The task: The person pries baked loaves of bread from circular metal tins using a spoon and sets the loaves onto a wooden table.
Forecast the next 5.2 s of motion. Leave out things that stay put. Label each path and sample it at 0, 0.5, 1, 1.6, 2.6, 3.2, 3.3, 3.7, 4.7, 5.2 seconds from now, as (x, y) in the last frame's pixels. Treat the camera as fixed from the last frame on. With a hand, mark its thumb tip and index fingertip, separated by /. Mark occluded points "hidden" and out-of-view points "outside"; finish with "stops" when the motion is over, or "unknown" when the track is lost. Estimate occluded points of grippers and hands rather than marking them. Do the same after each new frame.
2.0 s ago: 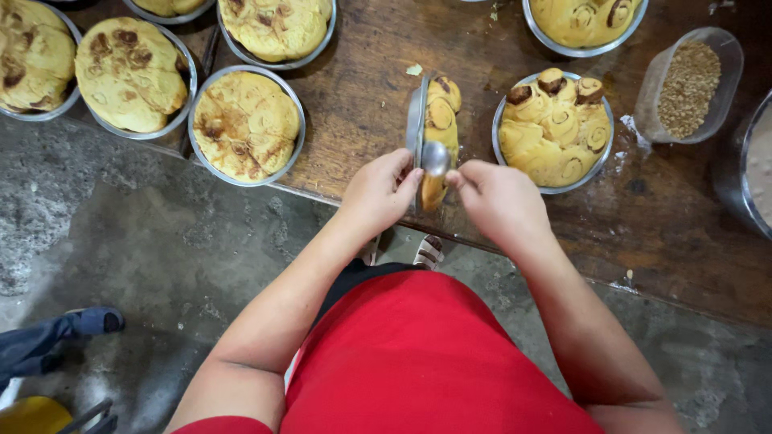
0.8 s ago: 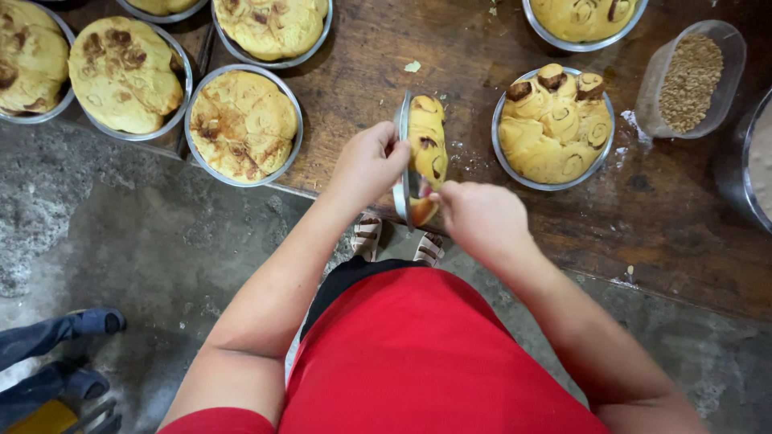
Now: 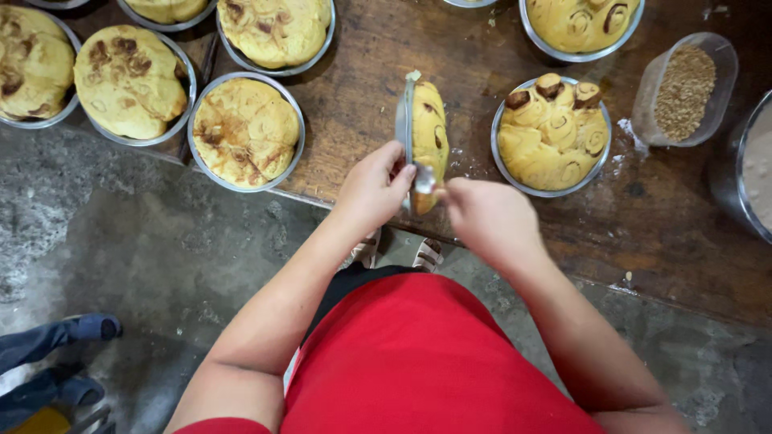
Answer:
metal spoon: (427, 181) (419, 187) (419, 201) (431, 178) (437, 171) (435, 172) (423, 183) (433, 174) (444, 133) (472, 122)
round metal tin: (405, 135) (405, 135) (398, 151) (404, 141) (415, 132) (402, 137) (401, 136) (394, 150) (396, 147) (399, 153)
left hand: (414, 167)/(403, 167) (410, 162)/(397, 160) (399, 148)/(389, 149) (418, 168)/(403, 164) (432, 198)/(421, 196) (411, 179)/(402, 180) (409, 172)/(403, 170) (392, 164)/(389, 164) (419, 196)/(407, 188) (395, 178)/(391, 178)
right hand: (445, 190)/(457, 197) (436, 197)/(442, 199) (434, 209)/(448, 213) (450, 194)/(465, 201) (450, 183)/(461, 190) (452, 191)/(465, 197) (447, 196)/(461, 203) (458, 189)/(466, 192) (428, 178)/(446, 122) (456, 153)/(458, 124)

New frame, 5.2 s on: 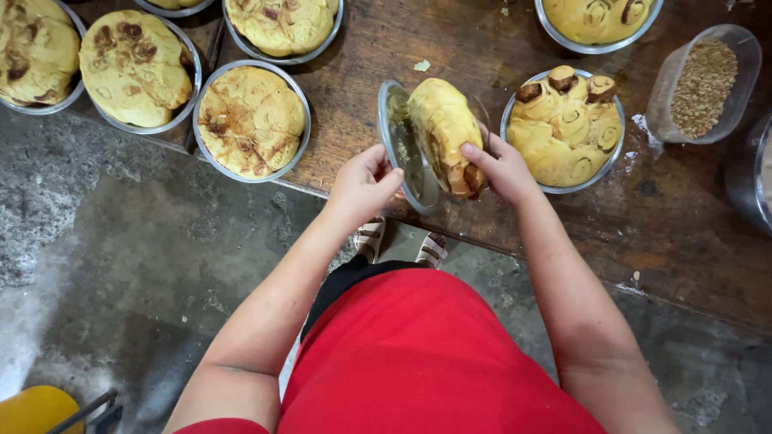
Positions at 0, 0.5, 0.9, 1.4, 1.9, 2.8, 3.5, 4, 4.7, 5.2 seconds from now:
metal spoon: (482, 118) (479, 117) (476, 117) (473, 116) (467, 123) outside (630, 144) (556, 174) (481, 210) (420, 207)
round golden bread loaf: (449, 136) (456, 132) (493, 108) (384, 143) (383, 122) outside outside hidden hidden hidden
round metal tin: (405, 147) (390, 152) (374, 162) (396, 157) (380, 130) outside outside hidden hidden hidden
golden bread loaf with raised swirls: hidden hidden outside outside outside outside (530, 117) (449, 162) (399, 181) (413, 184)
round metal tin: outside outside outside outside outside outside (547, 29) (581, 171) hidden hidden
left hand: (401, 172)/(397, 172) (372, 178)/(371, 176) (338, 197)/(339, 194) (355, 197)/(357, 189) (358, 180)/(362, 176) (365, 64)/(369, 63) (419, 89)/(433, 99) (409, 227)/(419, 235) (381, 204)/(381, 199) (402, 213)/(391, 212)
right hand: (464, 149)/(468, 120) (476, 151)/(476, 121) (563, 118)/(519, 91) (440, 154)/(441, 137) (439, 135)/(441, 116) outside (599, 170)/(599, 173) (526, 204)/(521, 200) (473, 236)/(460, 237) (435, 225)/(439, 220)

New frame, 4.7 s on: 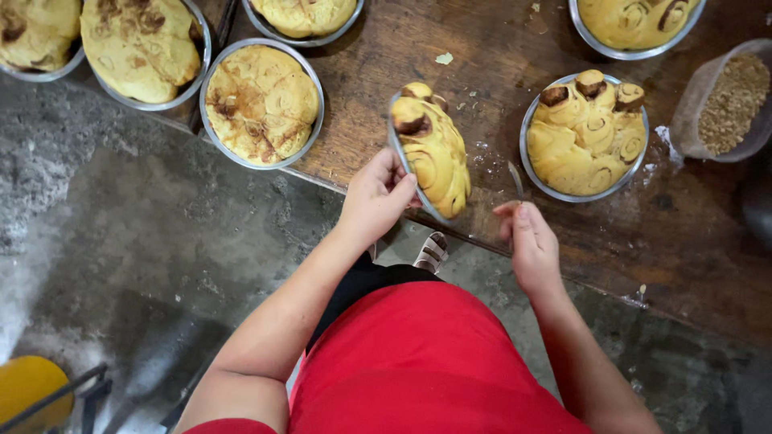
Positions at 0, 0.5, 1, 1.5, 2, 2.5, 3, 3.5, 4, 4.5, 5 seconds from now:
metal spoon: (516, 183) (455, 177) (454, 186) (449, 200) (454, 181) (459, 176) (448, 186) (455, 182) (454, 182) (452, 188) (463, 172)
golden bread loaf with raised swirls: (432, 149) (450, 151) (451, 138) (455, 143) (467, 134) (463, 145) (460, 144) (471, 135) (462, 150) (458, 149) (477, 135)
round metal tin: (414, 162) (424, 155) (428, 147) (431, 149) (440, 137) (437, 151) (432, 152) (443, 144) (436, 156) (434, 152) (454, 125)
left hand: (412, 174)/(412, 169) (437, 181)/(425, 181) (433, 165)/(422, 165) (435, 157)/(424, 154) (450, 156)/(431, 149) (458, 153)/(437, 146) (448, 147)/(428, 144) (463, 144)/(443, 134) (453, 154)/(439, 150) (451, 145)/(437, 145) (459, 175)/(442, 168)
right hand: (507, 211)/(491, 213) (472, 196)/(474, 191) (468, 208)/(470, 206) (462, 211)/(475, 217) (468, 196)/(481, 207) (474, 191)/(477, 198) (458, 195)/(476, 207) (463, 190)/(481, 200) (464, 192)/(482, 204) (464, 202)/(482, 211) (470, 181)/(485, 191)

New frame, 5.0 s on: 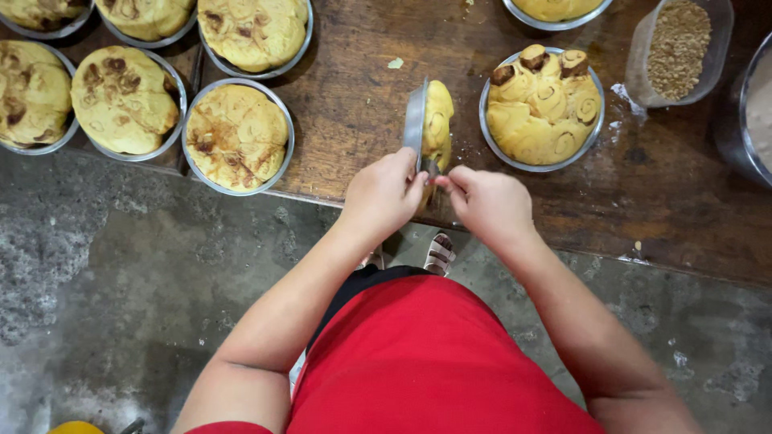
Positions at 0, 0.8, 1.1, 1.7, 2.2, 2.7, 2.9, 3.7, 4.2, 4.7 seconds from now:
golden bread loaf with raised swirls: (437, 135) (435, 152) (435, 146) (433, 133) (429, 151) (436, 133) (438, 136) (435, 133) (426, 124) (427, 130)
round metal tin: (416, 130) (412, 155) (413, 149) (409, 128) (405, 155) (411, 128) (415, 135) (412, 131) (402, 127) (402, 129)
left hand: (427, 175)/(411, 171) (423, 150)/(405, 153) (430, 157)/(411, 160) (428, 162)/(407, 156) (415, 141)/(399, 140) (429, 150)/(412, 154) (430, 144)/(412, 148) (423, 132)/(406, 139) (410, 128)/(395, 133) (414, 153)/(397, 158)
right hand: (440, 179)/(457, 187) (438, 193)/(456, 202) (446, 195)/(461, 202) (439, 186)/(458, 195) (437, 190)/(463, 201) (446, 172)/(463, 182) (442, 175)/(461, 184) (446, 186)/(465, 194) (438, 184)/(457, 193) (435, 177)/(457, 186)

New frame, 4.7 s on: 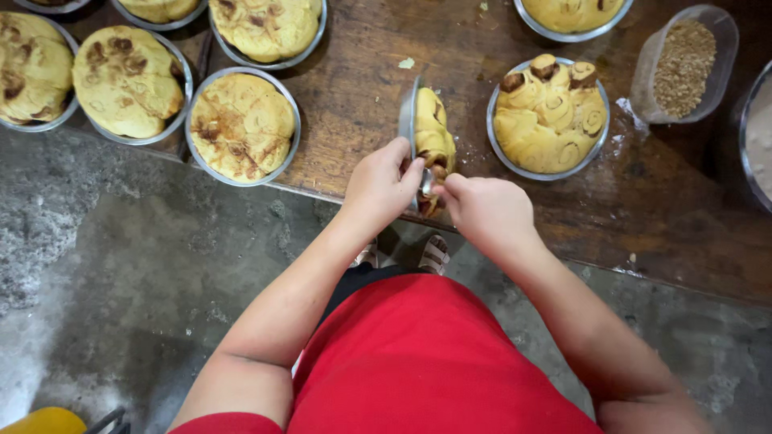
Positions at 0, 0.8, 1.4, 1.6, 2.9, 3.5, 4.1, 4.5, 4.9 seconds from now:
metal spoon: (428, 183) (428, 186) (439, 185) (441, 182) (437, 195) (437, 190) (443, 202) (441, 199) (434, 193)
golden bread loaf with raised swirls: (433, 140) (432, 148) (443, 152) (441, 156) (440, 154) (441, 156) (430, 148) (433, 152) (426, 154)
round metal tin: (409, 137) (408, 148) (419, 144) (416, 148) (416, 151) (414, 152) (405, 154) (409, 158) (400, 162)
left hand: (420, 161)/(403, 165) (412, 148)/(398, 152) (431, 179)/(414, 180) (430, 174)/(413, 174) (424, 166)/(407, 165) (424, 174)/(411, 175) (415, 156)/(412, 161) (414, 157)/(412, 160) (402, 166)/(400, 166)
right hand: (440, 186)/(461, 195) (438, 194)/(460, 204) (446, 190)/(467, 198) (451, 195)/(473, 206) (446, 203)/(465, 212) (448, 196)/(469, 204) (466, 215)/(489, 230) (462, 213)/(483, 225) (451, 204)/(471, 211)

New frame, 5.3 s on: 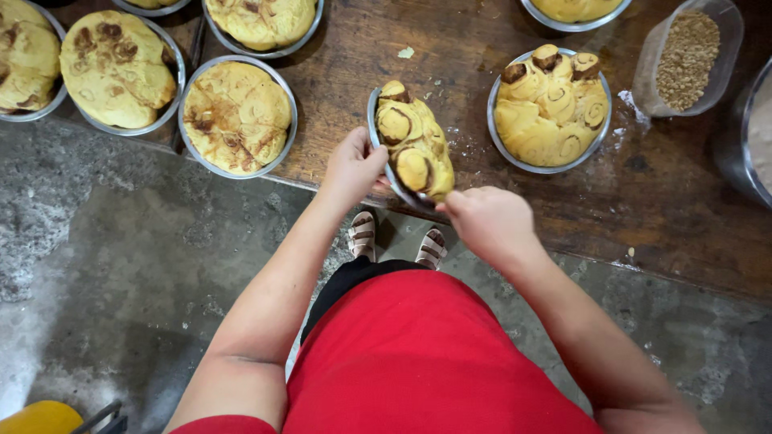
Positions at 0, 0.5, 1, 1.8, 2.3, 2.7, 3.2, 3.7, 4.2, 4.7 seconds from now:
metal spoon: (432, 201) (448, 179) (434, 173) (471, 110) (450, 81) (456, 111) (576, 231) (582, 217) (540, 234) (536, 221)
golden bread loaf with raised swirls: (414, 141) (413, 141) (428, 125) (391, 155) (381, 126) (381, 75) (388, 63) stops
round metal tin: (391, 153) (388, 162) (399, 165) (394, 159) (383, 131) (384, 81) (390, 69) stops
golden bread loaf with three brown knobs: (550, 107) (550, 107) (550, 107) (550, 107) (550, 107) (550, 107) (550, 107) (567, 172) (565, 210) (576, 192)
round metal tin: (549, 113) (549, 113) (549, 113) (549, 113) (549, 113) (549, 113) (549, 113) (544, 179) (543, 220) (549, 197)
left hand: (386, 149)/(386, 147) (373, 158)/(376, 151) (367, 168)/(371, 161) (356, 193)/(357, 191) (352, 169)/(354, 167) (353, 127)/(355, 127) (493, 207)/(497, 199) (524, 196)/(521, 188) (518, 224)/(510, 222) (535, 219)/(512, 215)
right hand: (440, 205)/(462, 211) (454, 180)/(455, 154) (439, 195)/(465, 124) (445, 135)/(436, 124) (425, 118)/(431, 100) (450, 135)/(453, 134) (562, 252)/(550, 243) (603, 249)/(596, 242) (564, 252)/(565, 252) (554, 241)/(553, 242)

